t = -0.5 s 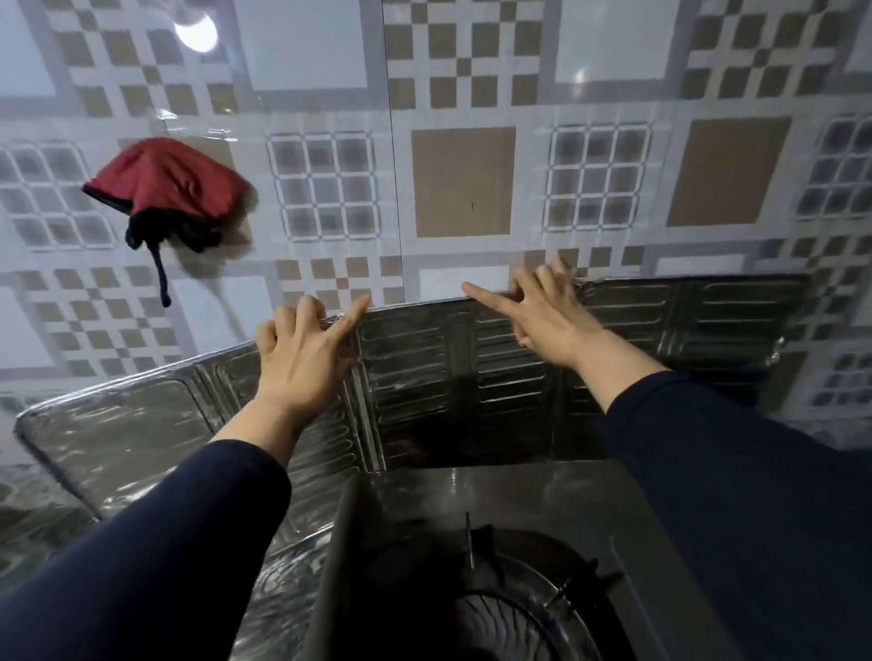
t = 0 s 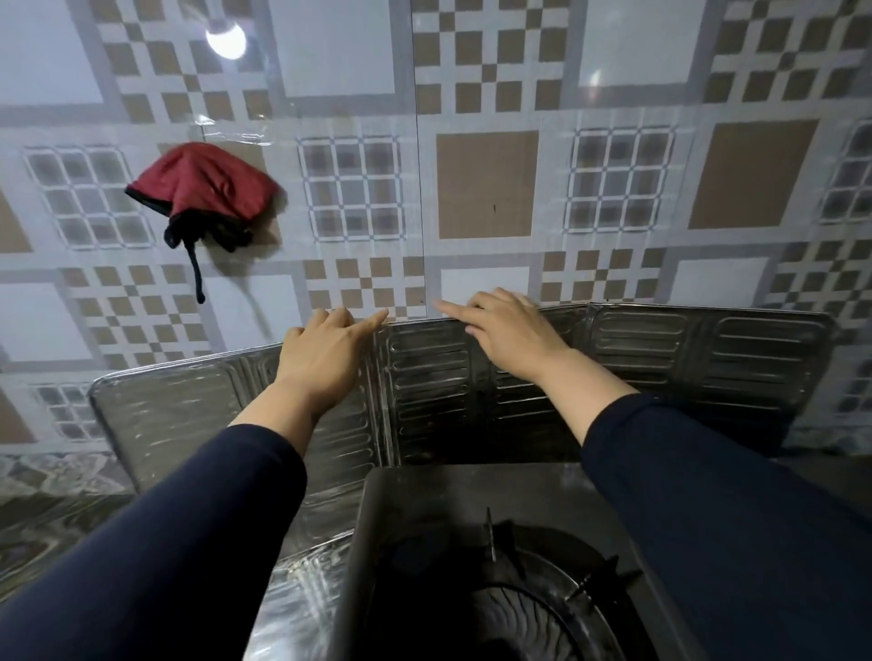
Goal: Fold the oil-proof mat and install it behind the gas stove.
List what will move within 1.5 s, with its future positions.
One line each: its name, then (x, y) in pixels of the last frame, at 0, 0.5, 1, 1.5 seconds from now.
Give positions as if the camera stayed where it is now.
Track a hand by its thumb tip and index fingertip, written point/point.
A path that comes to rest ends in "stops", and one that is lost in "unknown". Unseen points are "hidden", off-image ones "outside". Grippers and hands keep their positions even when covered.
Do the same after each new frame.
silver foil oil-proof mat: (482, 390) (470, 399) (460, 403) (464, 406)
left hand: (355, 339)/(381, 299) (326, 339)/(356, 325) (332, 365)/(346, 336) (346, 371)/(355, 344)
right hand: (470, 319)/(438, 290) (438, 328)/(403, 317) (410, 327)/(384, 325) (414, 330)/(390, 328)

